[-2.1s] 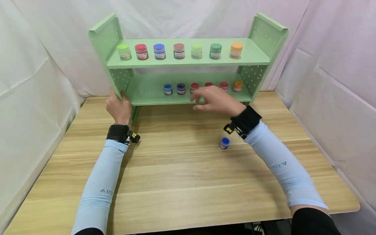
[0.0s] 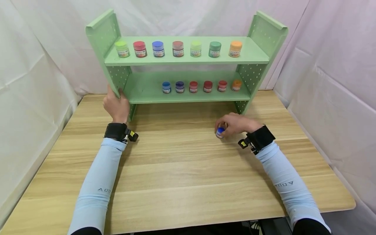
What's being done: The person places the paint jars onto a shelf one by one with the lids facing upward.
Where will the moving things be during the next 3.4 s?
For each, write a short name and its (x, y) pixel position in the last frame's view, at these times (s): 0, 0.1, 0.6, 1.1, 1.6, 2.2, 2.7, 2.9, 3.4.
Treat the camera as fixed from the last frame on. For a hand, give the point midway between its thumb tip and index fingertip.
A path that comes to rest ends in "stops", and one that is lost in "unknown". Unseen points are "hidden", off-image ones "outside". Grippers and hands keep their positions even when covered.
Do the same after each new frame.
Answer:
small paint jar with royal blue lid: (220, 133) (220, 131) (220, 129) (219, 129) (205, 120) (162, 95) (151, 91) (152, 89) (151, 88)
right hand: (219, 134) (219, 133) (218, 130) (218, 130) (203, 120) (159, 95) (149, 91) (149, 87) (150, 87)

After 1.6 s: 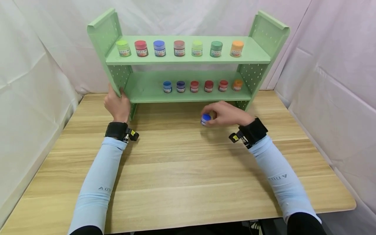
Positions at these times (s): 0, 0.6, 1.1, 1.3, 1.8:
small paint jar with royal blue lid: (206, 119) (163, 95) (152, 91) (152, 88) (152, 87)
right hand: (204, 120) (160, 95) (150, 90) (150, 87) (151, 86)

